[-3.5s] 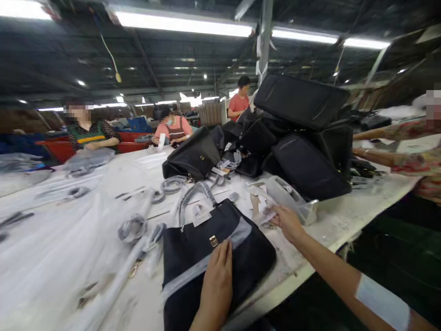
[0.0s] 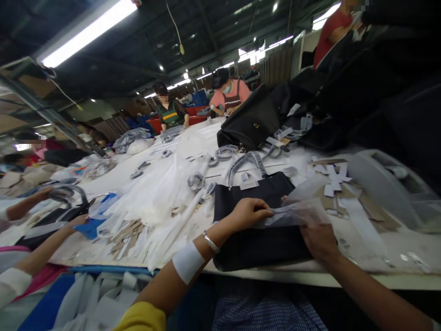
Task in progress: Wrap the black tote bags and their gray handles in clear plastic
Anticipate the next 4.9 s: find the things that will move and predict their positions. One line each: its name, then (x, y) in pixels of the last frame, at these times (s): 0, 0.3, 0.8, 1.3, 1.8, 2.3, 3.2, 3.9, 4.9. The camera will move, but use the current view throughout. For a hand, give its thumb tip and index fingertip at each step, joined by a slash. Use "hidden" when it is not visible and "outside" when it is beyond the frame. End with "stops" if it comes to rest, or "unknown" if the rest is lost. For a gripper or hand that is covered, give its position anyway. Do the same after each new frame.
clear plastic wrap strip: (288, 214) (281, 216) (285, 213) (259, 217) (266, 213) (258, 217) (261, 216) (256, 218) (257, 220)
left hand: (275, 214)/(271, 215) (276, 214)/(271, 212) (282, 222)/(290, 212) (280, 228)/(284, 213) (241, 201)/(248, 194) (224, 219)/(226, 222) (240, 233)/(245, 224) (267, 247)/(252, 222) (269, 246)/(252, 221)
right hand: (296, 208)/(288, 202) (306, 203)/(297, 199) (331, 198)/(324, 193) (270, 218)/(260, 211) (267, 220)/(258, 210) (261, 228)/(252, 218) (263, 232)/(247, 226) (288, 227)/(273, 224) outside

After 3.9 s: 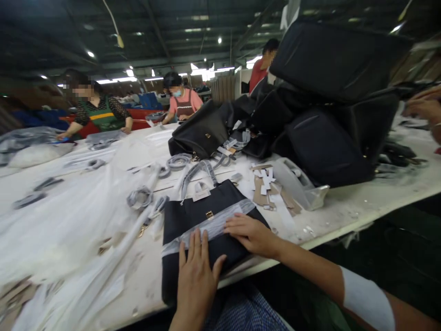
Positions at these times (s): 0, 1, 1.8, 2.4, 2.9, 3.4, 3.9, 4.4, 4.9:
clear plastic wrap strip: (210, 227) (212, 229) (212, 229) (212, 229) (200, 234) (205, 231) (216, 227) stops
left hand: (221, 255)/(207, 233) (223, 254)/(206, 232) (224, 252)/(206, 232) (223, 252)/(206, 230) (225, 250)/(206, 234) (224, 250)/(205, 233) (223, 251)/(206, 231) (224, 252)/(207, 231) (212, 255)/(212, 238)
right hand: (237, 230)/(225, 230) (317, 161)/(321, 169) (341, 211)/(340, 212) (192, 241)/(197, 243) (170, 253)/(182, 251) (175, 248)/(183, 241) (184, 242)/(188, 234) (190, 239)/(191, 232) (189, 243)/(198, 238)

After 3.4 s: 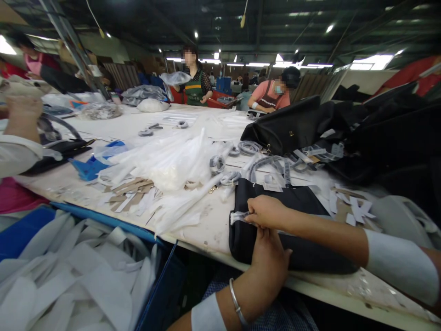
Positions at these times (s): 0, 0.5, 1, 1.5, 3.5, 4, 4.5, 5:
clear plastic wrap strip: (265, 221) (280, 224) (282, 224) stops
white foam strip: hidden hidden hidden hidden hidden (70, 259) (374, 260) (382, 190)
left hand: (288, 249)/(271, 223) (291, 250)/(275, 221) (292, 251)/(276, 223) (280, 246)/(283, 231) (119, 276)/(113, 277) (76, 275)/(80, 267) (343, 269)/(338, 279) (316, 205)/(330, 207)
right hand: (246, 219)/(253, 217) (256, 219)/(258, 214) (261, 220)/(259, 214) (260, 223)/(267, 223) unknown

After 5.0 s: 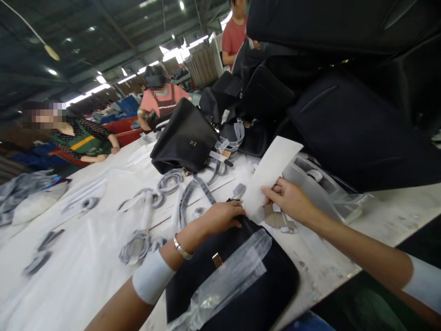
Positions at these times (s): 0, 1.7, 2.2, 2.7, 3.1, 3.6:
black tote bag with gray handles: (231, 280) (228, 266) (228, 262) stops
white foam strip: (270, 177) (255, 231) (259, 238) (266, 244) (259, 240) (258, 237)
left hand: (240, 226)/(250, 219) (235, 226)/(236, 222) (239, 227)/(237, 224) (247, 239)/(248, 227) (249, 246)/(241, 233) (249, 246)/(241, 232)
right hand: (262, 189)/(265, 191) (284, 258)/(286, 263) (285, 257)/(284, 264) (293, 258)/(286, 262) (284, 248)/(273, 247) (267, 243)/(265, 233)

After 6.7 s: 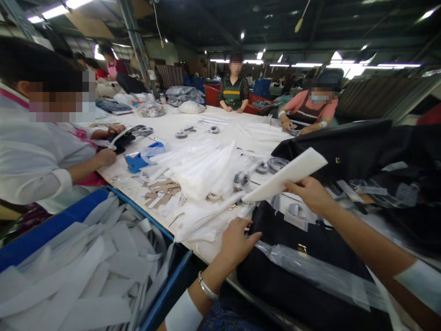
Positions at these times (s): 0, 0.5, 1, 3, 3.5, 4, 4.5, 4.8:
black tote bag with gray handles: (307, 267) (304, 240) (304, 233) (304, 245) (307, 246) (308, 247) (303, 243) (301, 244)
white foam strip: (286, 177) (258, 188) (262, 192) (258, 208) (261, 211) (260, 223) (258, 223) (261, 226)
left hand: (260, 234)/(254, 224) (260, 236)/(264, 228) (263, 235)/(265, 226) (260, 258)/(265, 260) (266, 262)/(270, 262) (241, 273)/(243, 275) (243, 263)/(245, 272) (237, 256)/(244, 261)
right hand: (282, 183)/(282, 182) (262, 190)/(259, 192) (265, 194)/(264, 196) (264, 216)/(269, 224) (268, 218)/(267, 224) (268, 203)/(261, 208) (265, 202)/(260, 208) (275, 219)/(261, 210)

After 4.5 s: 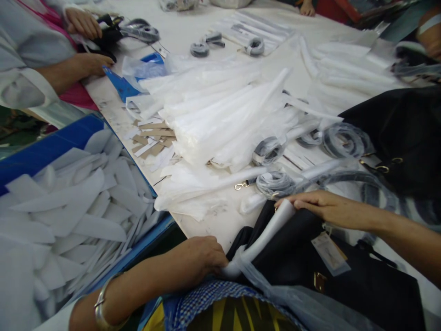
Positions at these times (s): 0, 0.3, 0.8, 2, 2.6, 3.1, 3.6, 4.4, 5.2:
black tote bag with gray handles: (324, 280) (319, 279) (324, 286) (296, 272) (299, 257) (389, 318) outside outside outside
white foam strip: (265, 238) (269, 244) (266, 228) (317, 269) stops
left hand: (224, 267)/(223, 279) (220, 253)/(227, 262) (221, 245)/(239, 235) (340, 190)/(340, 179) (344, 177)/(337, 170) outside unknown
right hand: (294, 207)/(278, 204) (298, 239)/(280, 211) (284, 224)/(281, 190) (379, 207)/(384, 204) (365, 186)/(373, 179) outside unknown

